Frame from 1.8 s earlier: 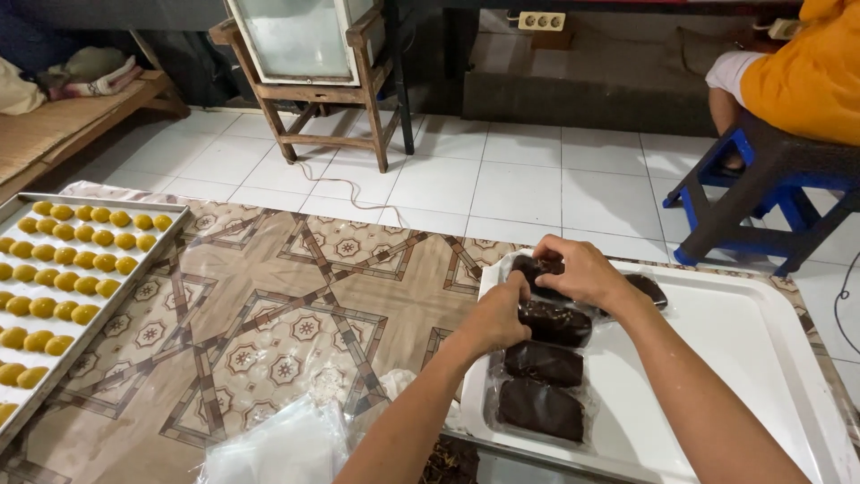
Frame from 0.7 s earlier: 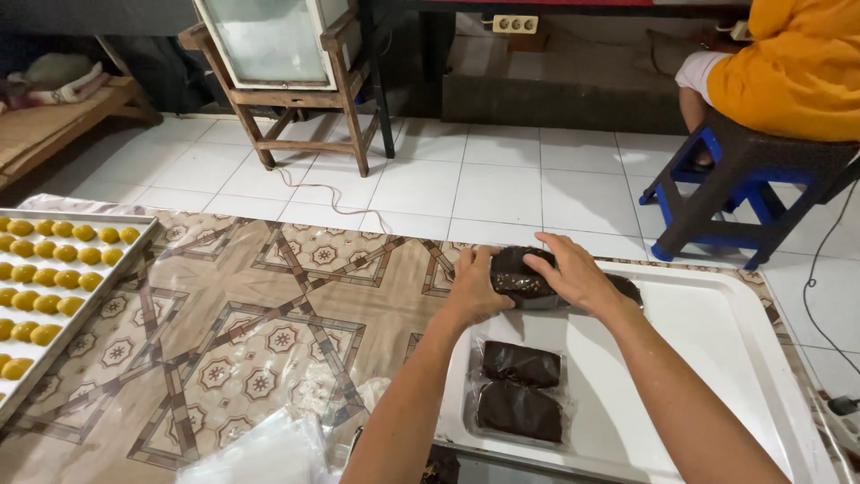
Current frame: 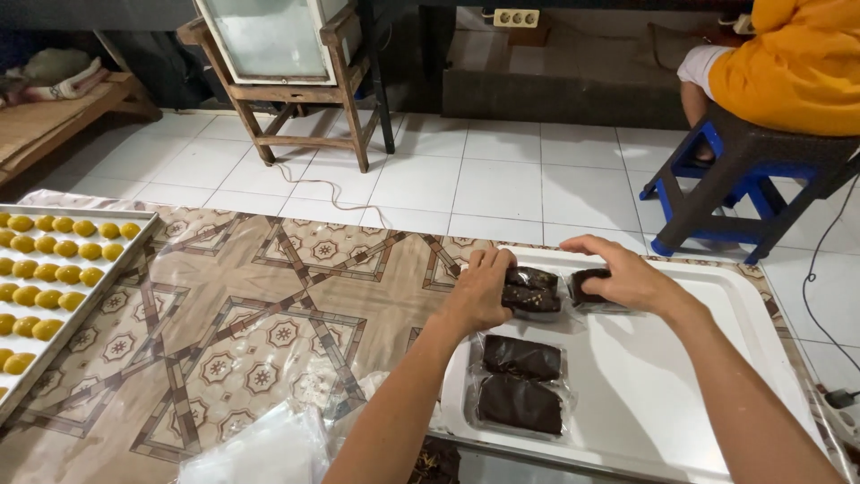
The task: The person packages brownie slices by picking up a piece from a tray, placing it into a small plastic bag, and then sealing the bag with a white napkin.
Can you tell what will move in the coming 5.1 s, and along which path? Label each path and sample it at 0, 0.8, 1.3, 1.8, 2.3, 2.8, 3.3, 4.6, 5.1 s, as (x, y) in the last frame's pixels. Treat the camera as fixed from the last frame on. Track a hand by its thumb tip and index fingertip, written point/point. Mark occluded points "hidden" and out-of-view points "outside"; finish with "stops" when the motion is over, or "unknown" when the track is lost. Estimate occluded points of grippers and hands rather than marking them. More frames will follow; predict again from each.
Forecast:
wrapped brownie slice: (528, 277) (524, 254) stops
wrapped brownie slice: (529, 300) (524, 277) (523, 277) (522, 275) (514, 272) (521, 274) stops
wrapped brownie slice: (595, 286) (602, 282) (586, 321) (581, 332) (527, 291) (520, 292) stops
wrapped brownie slice: (521, 358) (521, 358) (521, 358) (521, 358) (521, 358) (519, 356) (522, 346) (526, 348) (524, 333)
left hand: (501, 313)/(512, 270) (519, 299)/(505, 232) (503, 297)/(504, 250) (507, 290)/(504, 246) (524, 302)/(505, 247) (513, 308)/(510, 244) stops
right hand: (586, 291)/(563, 249) (597, 310)/(599, 265) (590, 362)/(590, 313) (587, 349)/(581, 318) (531, 308)/(525, 277) (529, 369)/(527, 330) (533, 368)/(524, 326) (560, 366)/(552, 346) (548, 342)/(553, 330)

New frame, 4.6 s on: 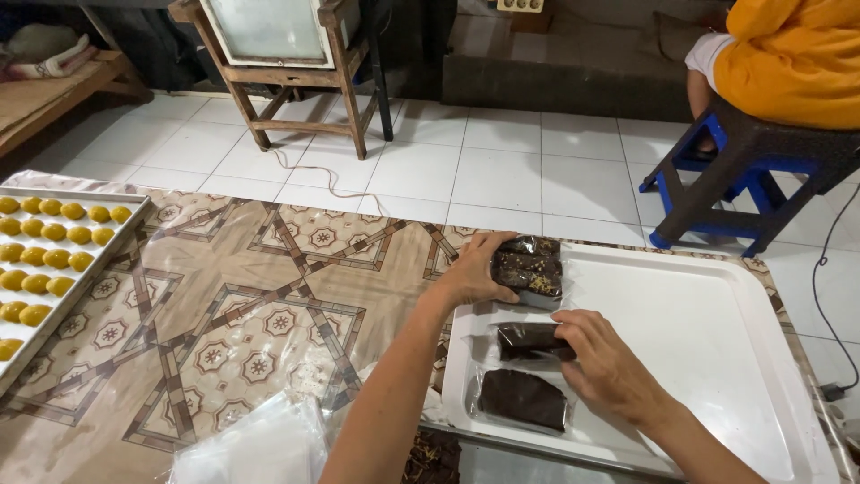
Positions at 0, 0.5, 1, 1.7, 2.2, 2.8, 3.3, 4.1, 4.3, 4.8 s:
wrapped brownie slice: (533, 340) (533, 326) (530, 319) (526, 321) (528, 312) stops
wrapped brownie slice: (521, 399) (521, 399) (521, 399) (521, 399) (521, 399) (521, 399) (524, 399) (518, 321) (518, 319) (522, 327)
left hand: (516, 302)/(517, 236) (514, 298)/(517, 237) (525, 319)/(518, 238) (522, 287)/(517, 237) (528, 287)/(516, 236) (524, 316)/(518, 234) (524, 315)/(519, 235) (515, 238)/(500, 222) (510, 230)/(503, 241) (500, 229)/(487, 222)
right hand: (565, 358)/(558, 339) (554, 335)/(559, 322) (569, 287)/(566, 312) (538, 344)/(545, 302) (536, 344)/(554, 319) (527, 394)/(531, 362) (526, 420)/(528, 385) (522, 338)/(529, 297) (514, 335)/(520, 283) (520, 343)/(529, 277)

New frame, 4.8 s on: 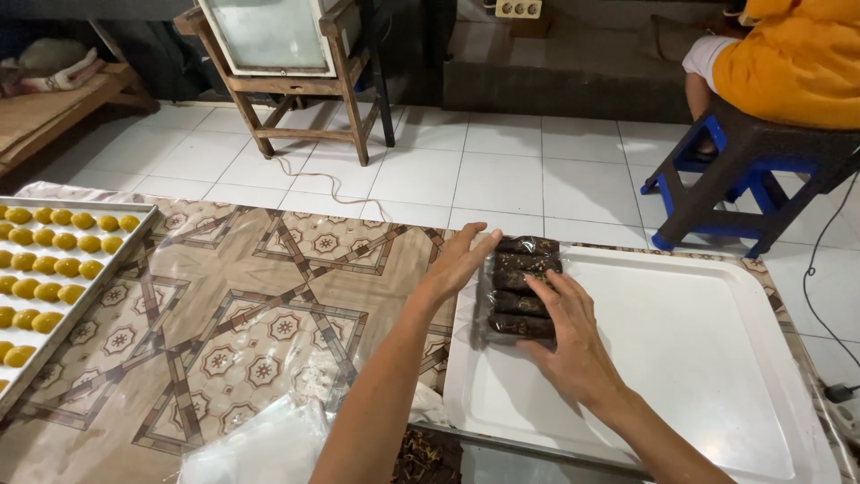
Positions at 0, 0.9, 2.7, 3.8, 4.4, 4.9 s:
wrapped brownie slice: (521, 327) (525, 332) (526, 361) stops
small clear plastic bag: hidden hidden (268, 474) outside outside outside
left hand: (498, 232)/(486, 225) (488, 347)/(473, 310) outside/(280, 466) outside unknown
right hand: (520, 344)/(528, 278) (525, 345)/(562, 262) unknown

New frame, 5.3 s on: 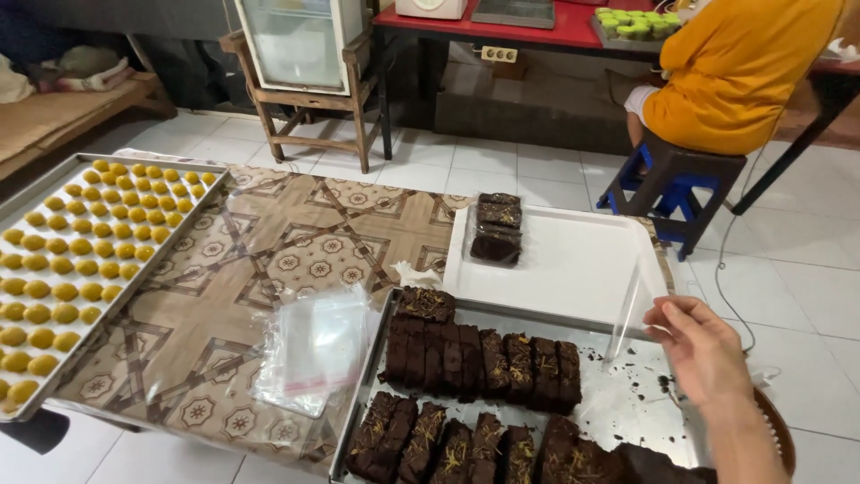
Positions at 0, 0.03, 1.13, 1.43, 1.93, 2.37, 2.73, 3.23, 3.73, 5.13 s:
small clear plastic bag: (633, 309) (634, 310) (633, 353) hidden hidden hidden hidden hidden hidden hidden
white paper napkin: (417, 276) (417, 276) (430, 278) (433, 268) (451, 256) (437, 302) (418, 388) (395, 406) (324, 387) (326, 389)
right hand: (667, 318)/(660, 306) (667, 313)/(660, 302) (650, 346)/(636, 347) (628, 386)/(620, 380) (504, 309)/(519, 263) (474, 300)/(476, 289) (419, 466)/(404, 427) outside/(392, 454) (354, 358)/(345, 362) (404, 348)/(371, 327)

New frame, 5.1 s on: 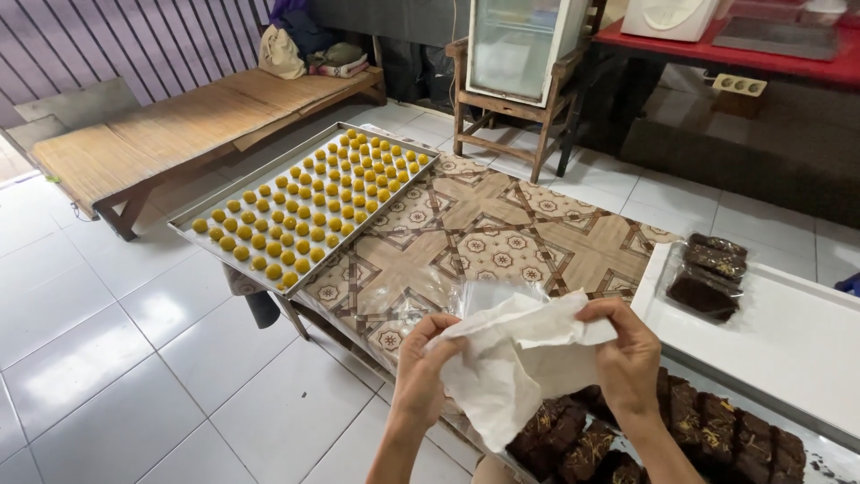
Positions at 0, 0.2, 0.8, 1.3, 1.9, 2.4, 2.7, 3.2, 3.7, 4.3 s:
white paper napkin: (517, 360) (499, 344) (478, 340) (499, 325) (577, 375) (605, 384) (619, 382) (634, 414) (660, 433) (663, 437)
white paper napkin: hidden hidden hidden (434, 327) (479, 336) stops
left hand: (468, 341)/(463, 332) (449, 342)/(443, 302) (461, 333)/(469, 319) (423, 321)/(425, 309) (481, 271)/(476, 273) (530, 310)/(528, 286) (593, 342)/(607, 319) (544, 359)/(574, 365) (665, 411)/(648, 400) (656, 401)/(642, 404)
right hand: (602, 353)/(581, 321) (581, 341)/(564, 314) (502, 313)/(488, 283) (534, 300)/(523, 297) (612, 329)/(597, 316) (650, 345)/(630, 326) (689, 364)/(679, 303) (704, 397)/(698, 396) (780, 430)/(732, 336) (687, 400)/(676, 368)

